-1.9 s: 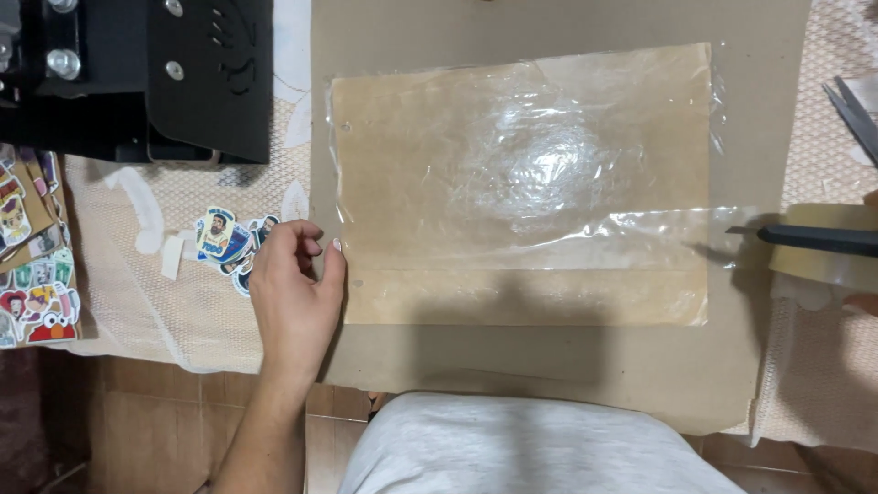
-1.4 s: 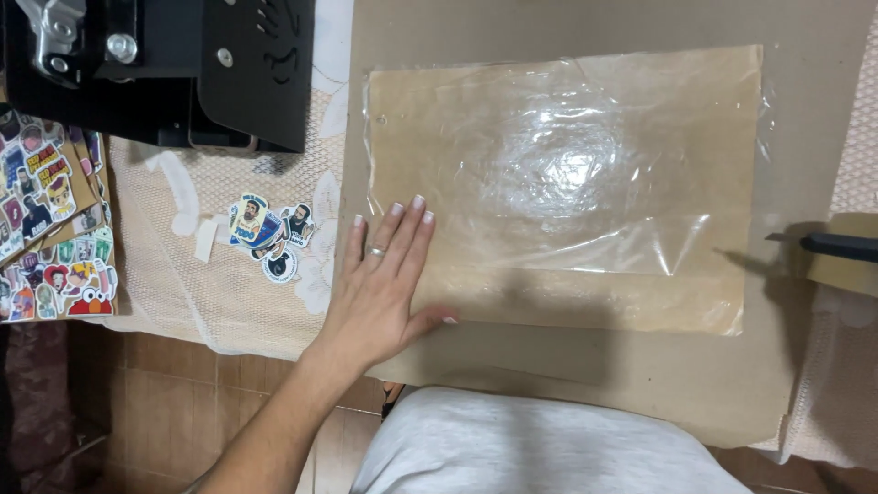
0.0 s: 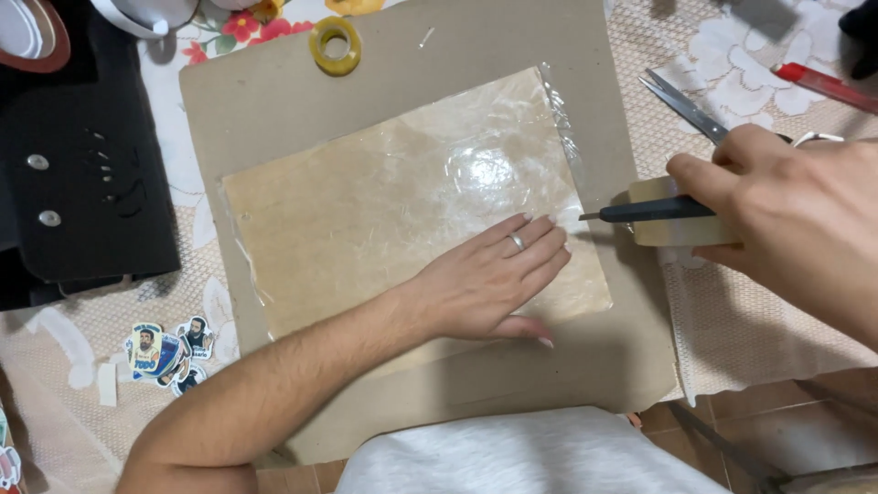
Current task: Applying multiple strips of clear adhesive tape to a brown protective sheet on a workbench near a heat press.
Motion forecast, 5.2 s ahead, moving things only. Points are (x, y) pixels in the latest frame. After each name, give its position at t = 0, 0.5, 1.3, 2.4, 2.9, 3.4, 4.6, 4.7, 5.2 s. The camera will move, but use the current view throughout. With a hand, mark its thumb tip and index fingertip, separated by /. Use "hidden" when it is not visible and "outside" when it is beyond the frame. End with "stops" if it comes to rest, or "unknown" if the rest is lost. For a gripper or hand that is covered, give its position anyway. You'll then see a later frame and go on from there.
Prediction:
large roll of clear packing tape: (683, 220) (675, 214) (715, 197) (715, 197) (744, 170) (759, 156) (556, 222) (554, 223) (541, 235)
black and red utility knife: (669, 209) (661, 205) (611, 248) outside hidden hidden (708, 151) (703, 158) (680, 179)
left hand: (552, 346)/(561, 252) (561, 361)/(583, 246) (569, 349)/(589, 242) (588, 346)/(593, 228) (545, 348)/(530, 241) (356, 346)/(352, 275) (454, 265)/(482, 240) (452, 265)/(480, 245) (454, 258)/(481, 251)
right hand: (693, 246)/(703, 180) (685, 244)/(710, 185) (611, 311)/(622, 246) (793, 273)/(864, 194) unknown

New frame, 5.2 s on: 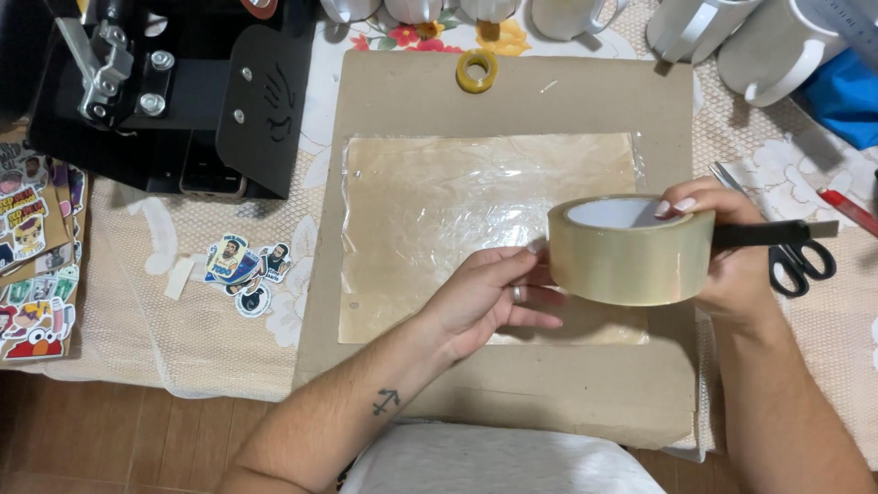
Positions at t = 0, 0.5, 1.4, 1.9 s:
large roll of clear packing tape: (631, 250) (622, 258) (649, 260) (643, 251)
black and red utility knife: (757, 235) (743, 242) (786, 245) (771, 240)
left hand: (540, 256)/(561, 260) (546, 266)/(558, 271) (508, 214)/(544, 222) (548, 236)/(550, 237)
right hand: (655, 270)/(682, 211) (649, 275)/(669, 223) (679, 266)/(706, 222) (672, 261)/(696, 218)

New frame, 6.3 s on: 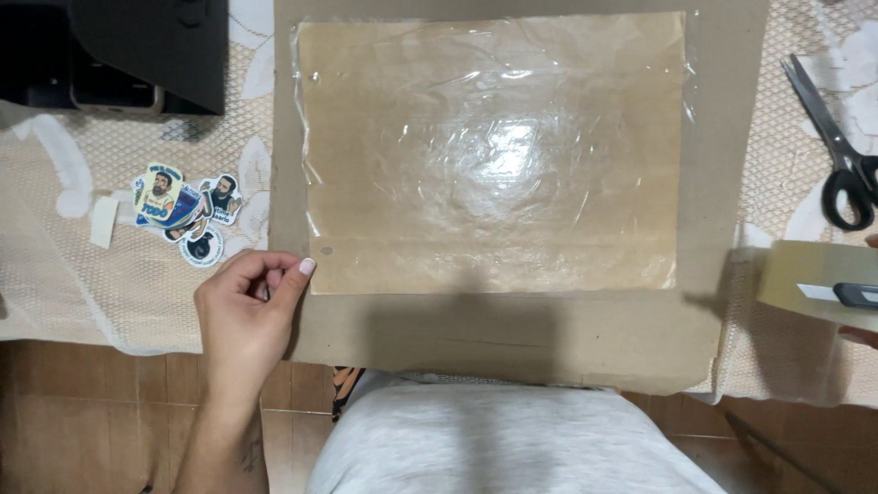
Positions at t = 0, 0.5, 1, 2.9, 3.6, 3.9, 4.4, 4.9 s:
large roll of clear packing tape: hidden hidden (815, 281) hidden (822, 296) (868, 295) stops
black and red utility knife: hidden hidden (835, 286) hidden (816, 310) (812, 363) (707, 289) (693, 289)
left hand: (305, 264)/(300, 266) (309, 265)/(303, 267) (311, 265)/(306, 273) (481, 377)/(501, 264) (613, 386)/(676, 290) (639, 385)/(698, 287) (636, 388)/(692, 289) (635, 387)/(685, 288)

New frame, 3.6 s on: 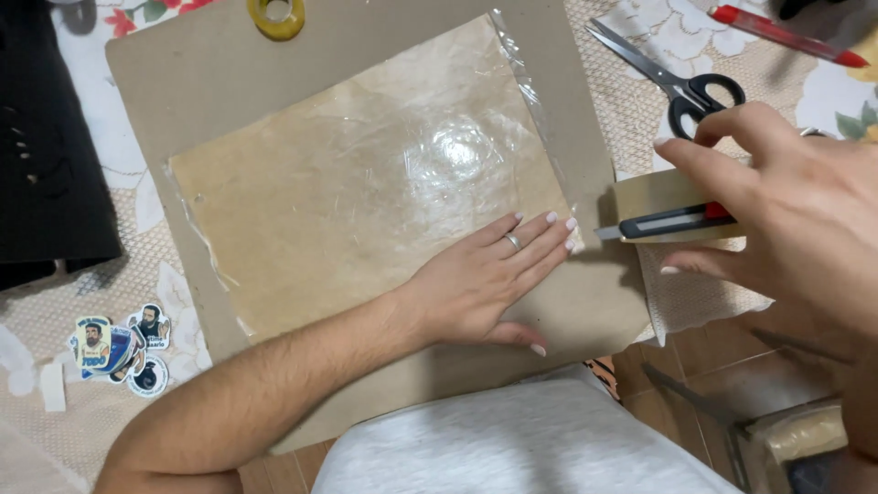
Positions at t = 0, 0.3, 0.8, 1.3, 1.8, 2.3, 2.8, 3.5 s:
large roll of clear packing tape: (680, 206) (701, 194) (701, 194) (701, 194) (701, 194) (689, 199) (681, 203) (600, 206)
black and red utility knife: (678, 221) (676, 271) (593, 236) (588, 238) outside hidden hidden (737, 157)
left hand: (545, 355)/(567, 246) (559, 346)/(582, 237) (556, 350)/(579, 241) (555, 349)/(574, 242) (553, 347)/(571, 229) (541, 398)/(571, 324) (438, 184)/(506, 179) (460, 246)/(466, 199)
right hand: (673, 257)/(674, 144) (717, 291)/(700, 217) (606, 308)/(604, 243) (600, 318)/(600, 248) (824, 206)/(849, 189) unknown

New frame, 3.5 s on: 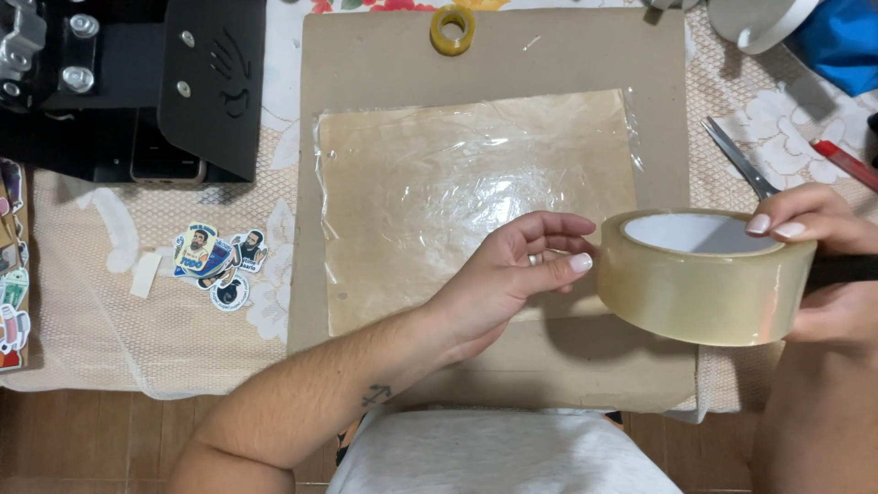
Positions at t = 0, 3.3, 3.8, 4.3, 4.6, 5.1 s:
large roll of clear packing tape: (705, 274) hidden hidden hidden (742, 215) (771, 196)
black and red utility knife: (842, 269) hidden hidden hidden (740, 211) (782, 239)
left hand: (583, 266)/(591, 231) (322, 249)/(291, 192) (369, 270)/(357, 216) (499, 331)/(503, 228) (591, 321)/(616, 223) (618, 313)/(652, 223)

